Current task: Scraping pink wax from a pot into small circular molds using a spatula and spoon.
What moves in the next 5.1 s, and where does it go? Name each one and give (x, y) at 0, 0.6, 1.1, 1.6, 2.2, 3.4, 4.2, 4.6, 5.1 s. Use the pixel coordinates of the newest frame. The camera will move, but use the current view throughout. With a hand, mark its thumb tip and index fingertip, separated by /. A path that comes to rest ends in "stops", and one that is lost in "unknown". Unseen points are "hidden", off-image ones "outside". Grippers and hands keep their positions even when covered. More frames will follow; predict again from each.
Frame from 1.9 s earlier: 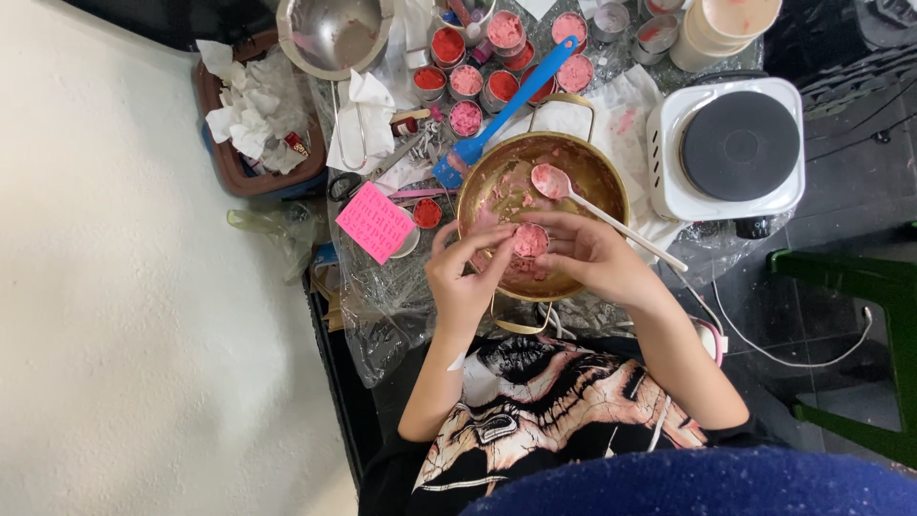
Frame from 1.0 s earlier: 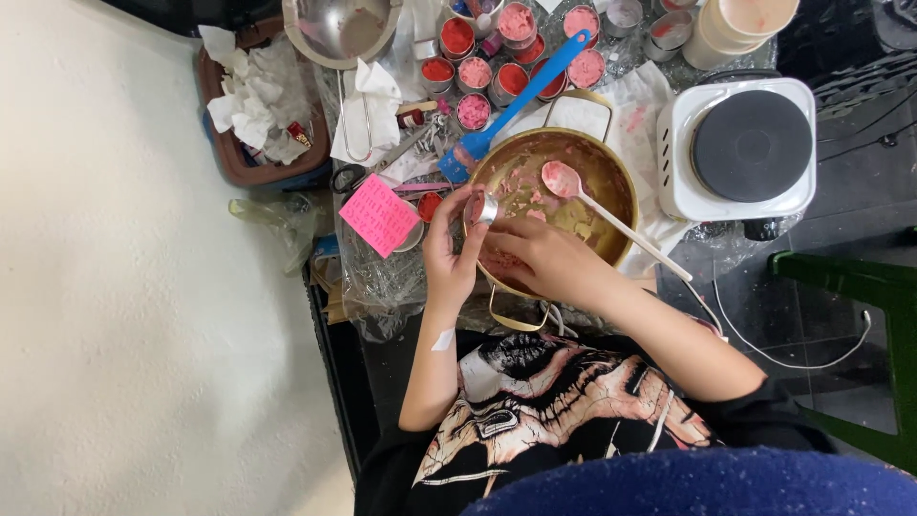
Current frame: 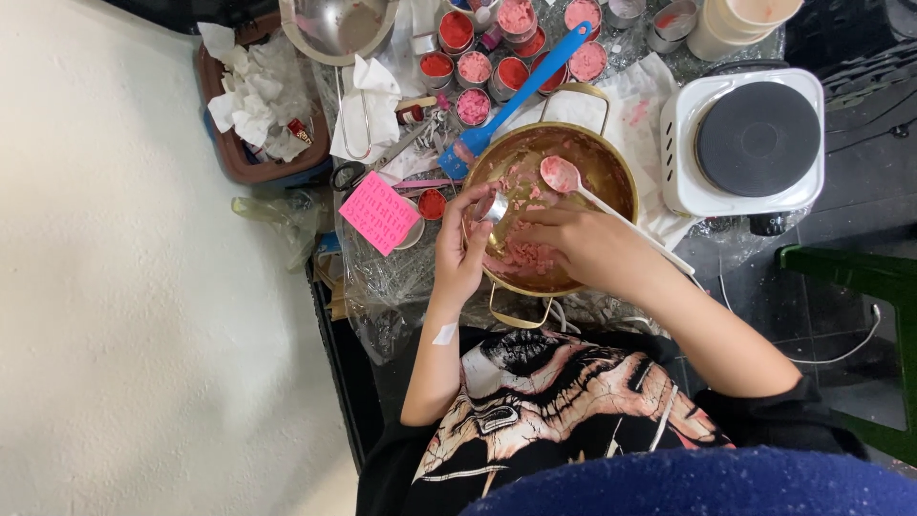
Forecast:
small round metal mold: (491, 206) (492, 208) (520, 215) (521, 220) (523, 219) (514, 216) (517, 219) (520, 223) (526, 228)
left hand: (489, 220)/(484, 188) (506, 226)/(481, 191) (534, 240)/(511, 190) (533, 236)/(514, 198) (536, 240)/(512, 198) (526, 235)/(502, 195) (526, 237)/(502, 198) (530, 240)/(506, 198) (534, 245)/(510, 202)
right hand: (552, 258)/(515, 236) (536, 268)/(515, 260) (530, 235)/(517, 212) (539, 221)/(537, 202) (538, 214)/(545, 201) (534, 221)/(526, 198) (536, 223)/(527, 210) (540, 213)/(528, 200) (531, 213)/(526, 196)

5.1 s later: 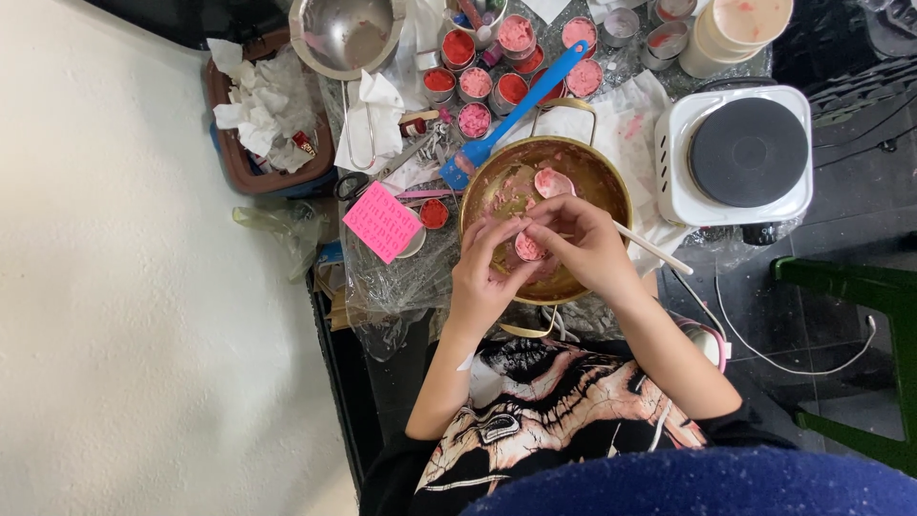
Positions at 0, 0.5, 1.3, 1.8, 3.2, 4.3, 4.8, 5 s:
small round metal mold: (530, 245) (534, 249) (537, 252) (533, 257) (532, 240) (631, 72) stops
small round metal mold: (620, 24) (620, 24) (620, 24) (620, 24) (620, 24) (632, 10) (557, 230) (512, 233)
left hand: (538, 262)/(515, 220) (539, 267)/(517, 223) (536, 271)/(524, 225) (537, 273)/(523, 229) (527, 262)/(524, 216) (506, 226)/(515, 215) (549, 268)/(535, 201) (519, 254)/(514, 213)
right hand: (535, 231)/(530, 213) (538, 242)/(532, 212) (533, 259)/(530, 215) (543, 257)/(528, 220) (530, 260)/(535, 204) (633, 36)/outside (554, 259)/(563, 195) (539, 244)/(556, 190)

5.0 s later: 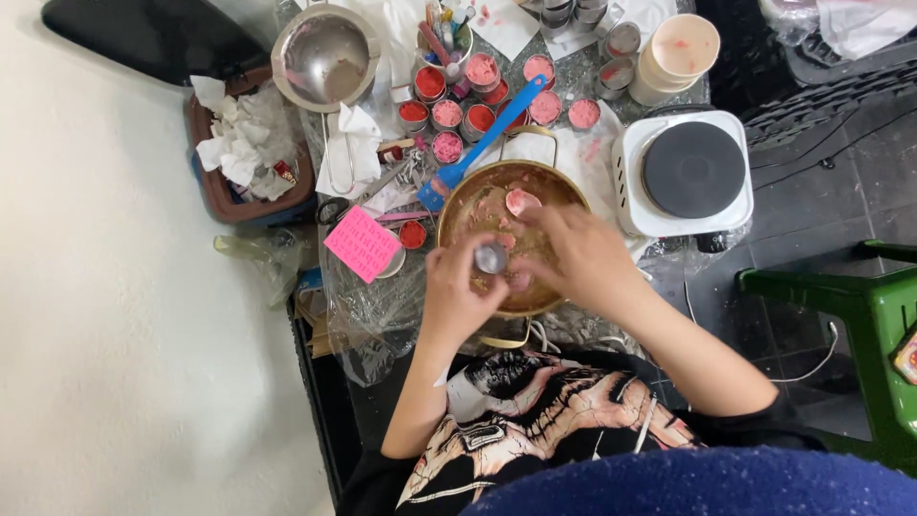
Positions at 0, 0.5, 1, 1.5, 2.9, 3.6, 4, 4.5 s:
small round metal mold: (490, 258) (515, 250) (522, 248) (524, 243) (519, 238) (520, 239) (519, 242) (516, 247)
long white plastic spoon: (527, 205) (567, 241) (563, 251) (588, 244) (579, 252) (578, 246) (567, 242) (598, 223)
left hand: (499, 278)/(491, 240) (515, 241)/(492, 212) (513, 240)/(515, 226) (525, 248)/(520, 232) (537, 245)/(540, 232) (532, 238)/(521, 209) (533, 251)/(534, 245) (528, 262)/(513, 215)
right hand: (516, 266)/(527, 216) (550, 238)/(545, 218) (554, 250)/(548, 236) (571, 241)/(575, 222) (559, 248)/(562, 230) (566, 239)/(563, 226) (563, 245)/(561, 234) (582, 217)/(580, 207)

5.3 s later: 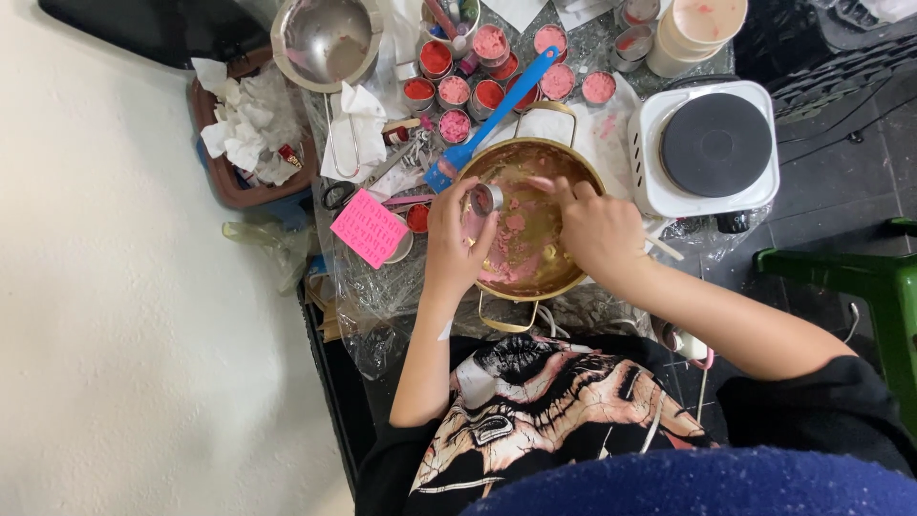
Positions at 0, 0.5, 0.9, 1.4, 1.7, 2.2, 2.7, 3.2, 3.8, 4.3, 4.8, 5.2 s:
small round metal mold: (484, 198) (488, 201) (485, 196) (492, 194) (492, 192) (487, 190) (484, 183) (498, 173) (492, 173) (496, 180) (498, 195) (520, 216)
long white plastic spoon: (587, 211) (594, 199) (591, 210) (616, 184) (619, 233) (601, 199) (611, 212) (590, 205) (604, 189) (600, 168) stops
two-handled golden pot: (527, 219) (527, 219) (527, 219) (527, 219) (527, 219) (527, 219) (527, 219) (553, 217) (550, 217) stops
left hand: (495, 216)/(473, 181) (494, 218)/(473, 185) (490, 212)/(468, 182) (498, 209)/(477, 181) (499, 208)/(474, 178) (494, 205)/(466, 171) (487, 198)/(463, 163) (501, 191)/(478, 152) (495, 191)/(474, 153) (502, 196)/(475, 160) (510, 214)/(473, 172) (535, 236)/(506, 185)
right hand: (581, 211)/(560, 175) (581, 195)/(563, 160) (570, 219)/(549, 180) (542, 192)/(529, 173) (541, 229)/(537, 218) (524, 202)/(520, 190) (532, 244)/(500, 238) (506, 233)/(503, 226) (532, 249)/(513, 244) (543, 280)/(506, 255) (555, 282)/(529, 278) (560, 209)/(553, 192)

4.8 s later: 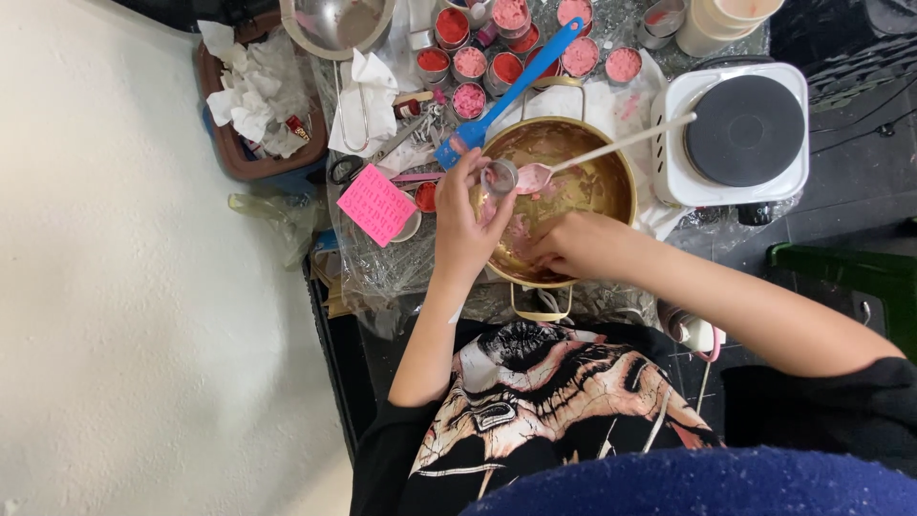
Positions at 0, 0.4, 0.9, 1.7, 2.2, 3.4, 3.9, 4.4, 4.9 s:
small round metal mold: (499, 176) (520, 199) (526, 203) (527, 206) (525, 210) (547, 219) (523, 224) (498, 173) (496, 140)
long white plastic spoon: (602, 151) (602, 151) (602, 151) (602, 151) (602, 151) (602, 151) (602, 151) (610, 154) (593, 178)
left hand: (510, 196)/(473, 151) (535, 220)/(507, 165) (535, 233)/(517, 176) (537, 232)/(522, 191) (533, 231)/(519, 193) (542, 237)/(533, 211) (534, 241)/(510, 205) (506, 193)/(478, 148) (504, 160)/(480, 116)
right hand: (553, 268)/(527, 262) (561, 193)/(555, 175) (532, 215)/(535, 196) (538, 224)/(527, 208) (559, 224)/(560, 193) (553, 218)/(540, 199) (536, 226)/(526, 206) (533, 188)/(547, 174) (518, 189)/(516, 183)

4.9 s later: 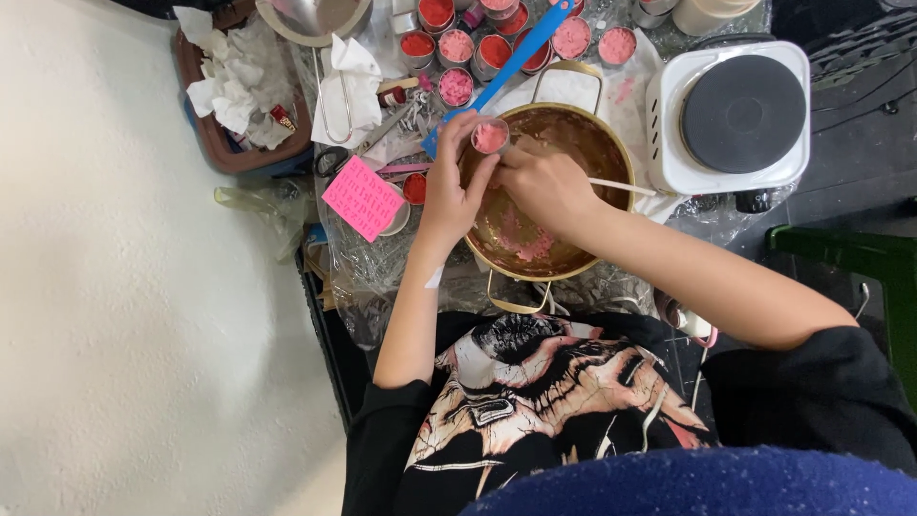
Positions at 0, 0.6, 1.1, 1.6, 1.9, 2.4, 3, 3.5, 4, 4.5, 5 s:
small round metal mold: (489, 136) (490, 139) (500, 145) (494, 152) (483, 156) (487, 160) (481, 164) (486, 160) (492, 166) (549, 215) (555, 210)
long white plastic spoon: (585, 179) (601, 190) (600, 183) (601, 247) (602, 197) (609, 197) (643, 194) (636, 227) (614, 234) (678, 202) (675, 213)
two-handled golden pot: (546, 191) (550, 201) (550, 198) (547, 199) (541, 194) (546, 197) (540, 196) (547, 195) (553, 204) (545, 209) (545, 209)
left hand: (497, 157)/(471, 112) (496, 159)/(472, 116) (507, 165)/(483, 120) (503, 174)/(478, 130) (493, 175)/(462, 135) (497, 178)/(467, 140) (492, 180)/(462, 146) (500, 177)/(466, 144) (505, 183)/(472, 148) (556, 239)/(543, 178) (562, 232)/(543, 188)
right hand: (512, 186)/(510, 180) (528, 234)/(518, 226) (529, 185)/(521, 178) (553, 232)/(531, 236) (528, 210)/(515, 205) (544, 203)/(524, 193) (570, 194)/(579, 182) (567, 245)/(553, 235) (547, 253)/(537, 246) (593, 207)/(585, 193) (583, 189)/(579, 174)

